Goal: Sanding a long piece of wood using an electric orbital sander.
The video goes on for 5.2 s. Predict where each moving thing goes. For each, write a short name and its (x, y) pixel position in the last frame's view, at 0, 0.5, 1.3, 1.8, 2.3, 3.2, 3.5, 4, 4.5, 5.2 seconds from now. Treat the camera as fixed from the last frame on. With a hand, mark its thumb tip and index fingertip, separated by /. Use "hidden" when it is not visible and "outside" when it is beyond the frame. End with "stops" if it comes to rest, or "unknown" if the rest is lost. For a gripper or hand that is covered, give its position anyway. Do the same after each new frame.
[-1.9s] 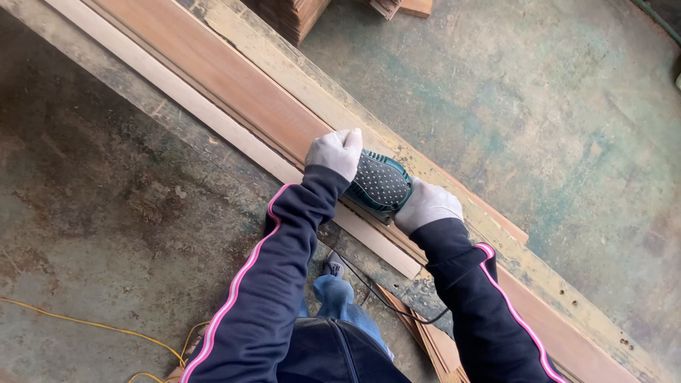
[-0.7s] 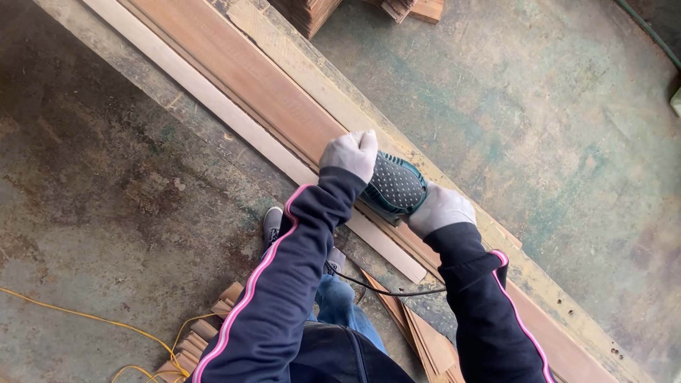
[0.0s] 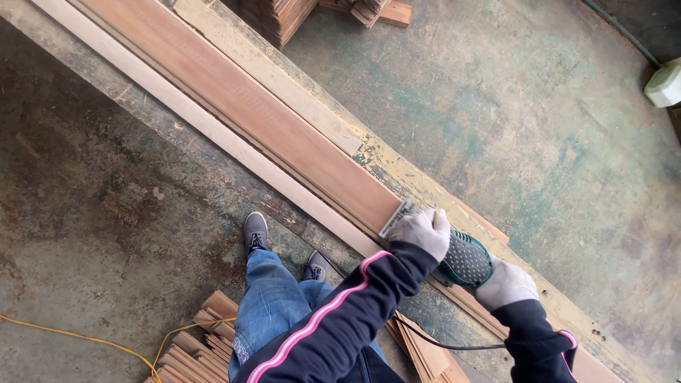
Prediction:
teal and black electric sander: (460, 257) (483, 279) (485, 257) (482, 266) (461, 246) (487, 278) (458, 257) (393, 210) (448, 262) (446, 255)
left hand: (438, 211)/(435, 226) (464, 231)/(460, 247) (472, 208)/(466, 221) (469, 218)/(461, 231) (444, 198)/(439, 214) (472, 232)/(467, 248) (437, 209)/(435, 229) (368, 162)/(367, 184) (425, 216)/(422, 236) (428, 212)/(425, 225)
right hand: (468, 278)/(477, 265) (495, 300)/(496, 287) (489, 278)/(499, 264) (494, 286)/(499, 269) (471, 267)/(482, 254) (493, 297)/(498, 283) (471, 279)/(476, 262) (408, 229)/(414, 216) (464, 283)/(465, 266) (456, 277)/(465, 267)

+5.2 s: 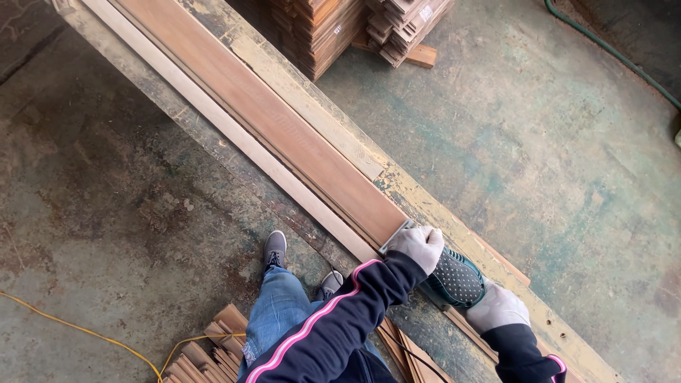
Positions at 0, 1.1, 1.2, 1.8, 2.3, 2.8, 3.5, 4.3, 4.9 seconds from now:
teal and black electric sander: (453, 277) (353, 171) (348, 168) (378, 205) (369, 192) (352, 179) (420, 242) (474, 293) (464, 283)
left hand: (437, 231)/(434, 245) (339, 125)/(338, 136) (333, 126)/(333, 135) (366, 155)/(366, 166) (361, 143)/(361, 154) (359, 130)/(355, 141) (443, 198)/(434, 207) (503, 250)/(489, 257) (487, 242)/(474, 249)
right hand: (463, 300)/(473, 292) (351, 191)/(374, 185) (344, 187)/(370, 182) (375, 224)/(398, 220) (362, 214)/(389, 210) (352, 200)/(369, 195) (404, 254)/(427, 262) (455, 303)/(476, 315) (451, 297)/(470, 304)

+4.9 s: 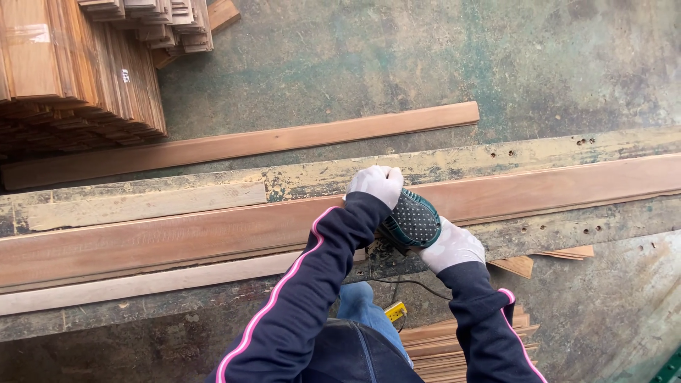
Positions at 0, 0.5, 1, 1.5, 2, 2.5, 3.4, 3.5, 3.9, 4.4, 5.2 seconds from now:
teal and black electric sander: (410, 218) (450, 208) (432, 209) (354, 218) (271, 243) (288, 253) (296, 247) (276, 242) (206, 244) (222, 243) (228, 249)
left hand: (395, 172)/(394, 182) (439, 159)/(436, 169) (424, 158)/(420, 168) (346, 166)/(348, 178) (260, 192)/(263, 206) (277, 203)/(279, 216) (282, 198)/(285, 213) (261, 193)/(266, 208) (186, 199)/(194, 210) (203, 198)/(209, 206) (206, 201)/(214, 214)
right hand: (410, 241)/(429, 225) (448, 232)/(465, 215) (430, 233)/(447, 217) (353, 241)/(376, 232) (273, 270)/(292, 259) (292, 278)/(310, 269) (305, 273)/(322, 259) (287, 268)/(302, 255) (216, 274)/(239, 257) (224, 271)/(248, 257) (238, 273)/(258, 259)

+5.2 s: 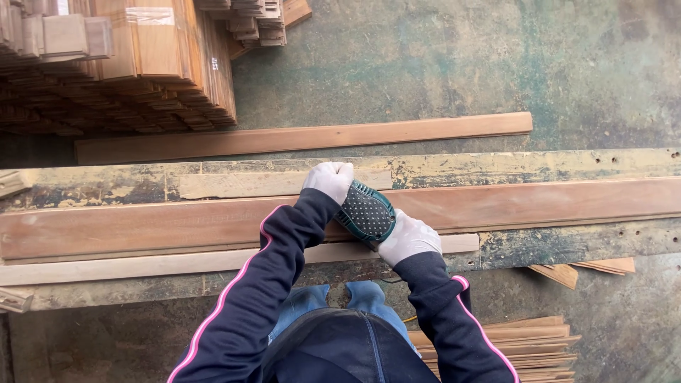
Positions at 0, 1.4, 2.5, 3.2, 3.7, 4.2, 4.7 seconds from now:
teal and black electric sander: (364, 212) (386, 208) (448, 204) (384, 210) (334, 208) (325, 201) (388, 206)
left hand: (348, 165)/(346, 180) (373, 161)/(368, 175) (442, 155)/(433, 172) (369, 164)/(366, 180) (317, 165)/(317, 176) (313, 160)/(314, 172) (373, 163)/(370, 177)
right hand: (378, 234)/(392, 223) (403, 230)/(410, 222) (461, 229)/(469, 218) (400, 232)/(410, 223) (354, 231)/(363, 220) (355, 225)/(359, 218) (420, 232)/(421, 221)

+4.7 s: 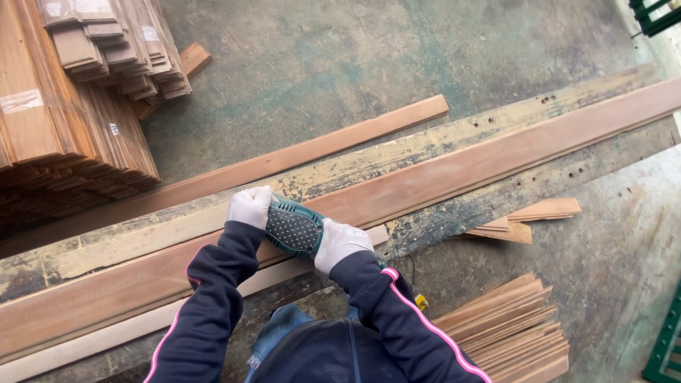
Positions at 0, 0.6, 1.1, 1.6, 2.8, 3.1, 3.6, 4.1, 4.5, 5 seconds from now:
teal and black electric sander: (291, 227) (391, 205) (448, 191) (435, 200) (372, 223) (357, 228) (322, 242) (285, 256) (252, 265) (222, 273)
left hand: (267, 189)/(273, 203) (363, 169)/(365, 181) (426, 150)/(422, 166) (408, 161)/(405, 176) (334, 192)/(339, 203) (316, 201)/(323, 210) (276, 220)/(286, 227) (234, 238)/(249, 243) (197, 253)/(215, 257) (164, 263)/(184, 263)
right hand: (322, 244)/(324, 232) (415, 221)/(419, 208) (464, 212)/(471, 196) (455, 219)/(460, 201) (396, 231)/(397, 219) (377, 243)/(383, 225) (345, 252)/(352, 233) (307, 262)/(309, 244) (280, 268)/(285, 247) (244, 280)/(256, 254)

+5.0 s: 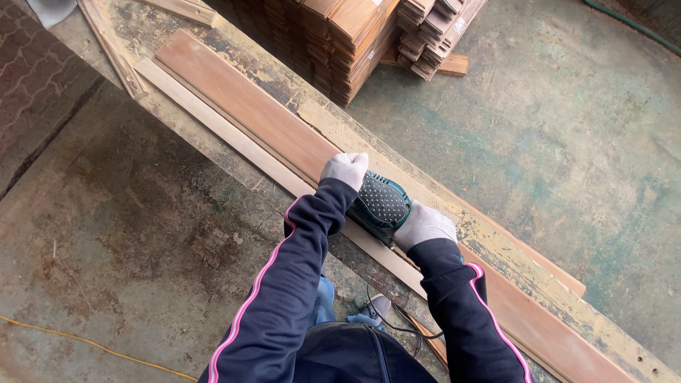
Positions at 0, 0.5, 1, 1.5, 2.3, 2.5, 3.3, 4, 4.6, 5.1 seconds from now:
teal and black electric sander: (379, 201) (384, 199) (417, 232) (455, 268) (557, 347) (581, 364) (579, 345) (563, 325) (538, 303) (511, 283)
left hand: (361, 155)/(363, 168) (370, 154)/(369, 167) (400, 187)/(396, 200) (440, 221)/(434, 233) (554, 304)/(538, 311) (580, 321)/(563, 325) (576, 298)/(559, 304) (555, 279)/(541, 284) (529, 256)/(517, 261) (500, 237)/(490, 243)
right hand: (390, 223)/(410, 217) (403, 221)/(416, 216) (439, 255)/(439, 235) (478, 291)/(479, 277) (564, 369)/(567, 340) outside/(590, 355) (584, 366)/(591, 353) (568, 348)/(579, 334) (541, 329)/(554, 315) (513, 308)/(528, 296)

